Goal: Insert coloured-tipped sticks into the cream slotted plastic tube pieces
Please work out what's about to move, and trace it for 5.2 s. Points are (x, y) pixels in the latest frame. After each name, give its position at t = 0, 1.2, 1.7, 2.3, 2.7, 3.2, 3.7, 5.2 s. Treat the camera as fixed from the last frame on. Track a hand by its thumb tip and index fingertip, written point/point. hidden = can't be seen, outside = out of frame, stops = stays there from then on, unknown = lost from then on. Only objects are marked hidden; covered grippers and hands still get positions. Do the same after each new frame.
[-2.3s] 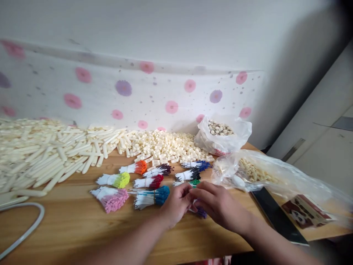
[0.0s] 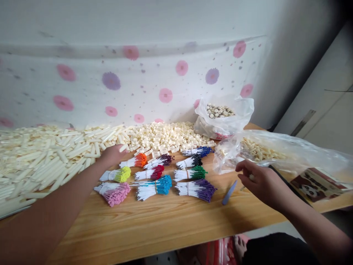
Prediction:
small cream plastic cap: (252, 177) (220, 188) stops
cream plastic tube barrel: (122, 148) (168, 162) (168, 171) (175, 188) (179, 195) (177, 191) (175, 190) (169, 191)
cream slotted plastic top piece: hidden (176, 165) (180, 166) (185, 184) (186, 193) (183, 191) (181, 189) (178, 185)
left hand: (128, 151)/(124, 153) (180, 164)/(174, 163) (172, 175)/(175, 169) (177, 190)/(180, 188) (181, 197)/(186, 195) (178, 193)/(182, 192) (177, 193)/(179, 195) (174, 191)/(175, 201)
right hand: (238, 174)/(238, 174) (221, 176)/(215, 168) (186, 168)/(185, 166) (181, 168)/(175, 164) (176, 169)/(171, 154) (172, 165)/(168, 151) (168, 169)/(163, 155) (175, 190)/(180, 186)

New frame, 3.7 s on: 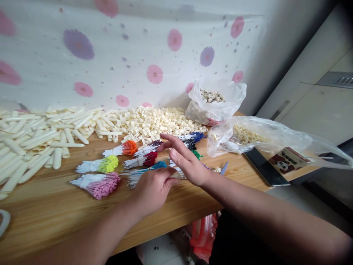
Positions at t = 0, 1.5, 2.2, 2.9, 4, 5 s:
cream plastic tube barrel: (173, 175) (169, 177) (168, 178) (173, 183) (108, 140) (130, 153)
cream slotted plastic top piece: (181, 174) (179, 170) (180, 173) hidden (109, 132) (133, 146)
left hand: (175, 178)/(177, 180) (175, 176)/(175, 186) (176, 181)/(174, 189) (183, 188)/(185, 185) (114, 144)/(113, 142) (146, 153)/(144, 157)
right hand: (170, 152)/(160, 138) (177, 175)/(181, 170) (178, 183)/(179, 175) (175, 172)/(184, 184) (125, 148)/(127, 142) (143, 151)/(142, 150)

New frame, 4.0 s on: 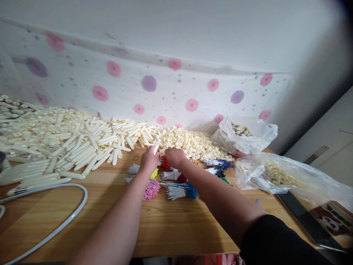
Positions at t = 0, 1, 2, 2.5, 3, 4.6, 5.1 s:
cream plastic tube barrel: (155, 149) (180, 165) (180, 171) (180, 168) (186, 165) (144, 146) (142, 147)
cream slotted plastic top piece: (157, 144) (182, 159) (185, 173) (187, 171) (192, 168) (144, 140) (143, 142)
orange-tipped white stick: hidden (190, 165) (211, 169) (210, 165) (200, 165) hidden hidden
left hand: (158, 153)/(157, 152) (192, 168)/(188, 171) (190, 171)/(191, 172) (191, 170)/(187, 169) (191, 170)/(192, 165) (152, 142)/(150, 145) unknown
right hand: (165, 159)/(167, 154) (193, 166)/(190, 165) (218, 177)/(218, 174) (216, 169)/(217, 166) (205, 169)/(201, 166) (171, 171)/(167, 173) (150, 169)/(154, 165)

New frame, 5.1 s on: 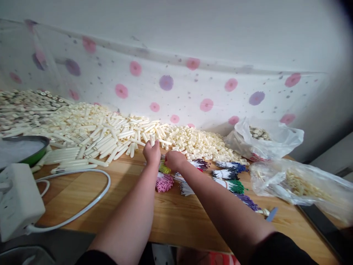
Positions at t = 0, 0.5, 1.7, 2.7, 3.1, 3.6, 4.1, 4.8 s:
cream plastic tube barrel: (159, 141) (157, 143) (190, 158) (193, 160) (190, 157) (196, 156) (196, 156) (194, 154)
cream slotted plastic top piece: (159, 136) (158, 138) (190, 156) (196, 163) (195, 161) (202, 159) (203, 157) (201, 155)
right hand: (164, 163)/(167, 160) (183, 159)/(180, 160) (236, 156)/(233, 154) (227, 168)/(221, 164) (224, 162)/(219, 159) (214, 159)/(214, 160) (210, 158)/(209, 159) (207, 159)/(204, 158)

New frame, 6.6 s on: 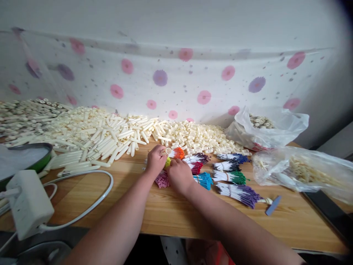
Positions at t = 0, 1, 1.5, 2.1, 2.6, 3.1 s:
cream plastic tube barrel: (164, 152) (190, 153) (190, 155) (188, 157) (190, 158) (191, 157)
cream slotted plastic top piece: (169, 152) (196, 151) (190, 150) (190, 159) (193, 161) (196, 160)
yellow-tipped white stick: hidden (200, 154) (201, 154) (218, 158) (216, 157) (205, 158)
left hand: (167, 151)/(167, 153) (200, 158)/(196, 160) (203, 157)/(200, 160) (199, 156)/(198, 159) (201, 157)/(199, 161) (201, 158)/(199, 159)
right hand: (170, 170)/(169, 172) (204, 156)/(202, 156) (206, 155)/(204, 154) (230, 166)/(227, 163) (223, 165)/(221, 160) (210, 161)/(206, 158)

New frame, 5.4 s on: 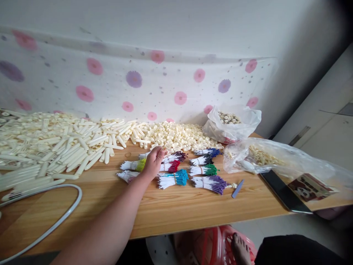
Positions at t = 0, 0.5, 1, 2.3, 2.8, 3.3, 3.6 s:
colour-tipped white stick: hidden hidden hidden (171, 156) (170, 162) (174, 156) (181, 153)
left hand: (164, 150)/(166, 154) (160, 147)/(165, 151) (166, 151)/(164, 152) (176, 159)/(171, 164) (177, 157)/(175, 161) (177, 157)/(175, 162) (173, 155)/(173, 156)

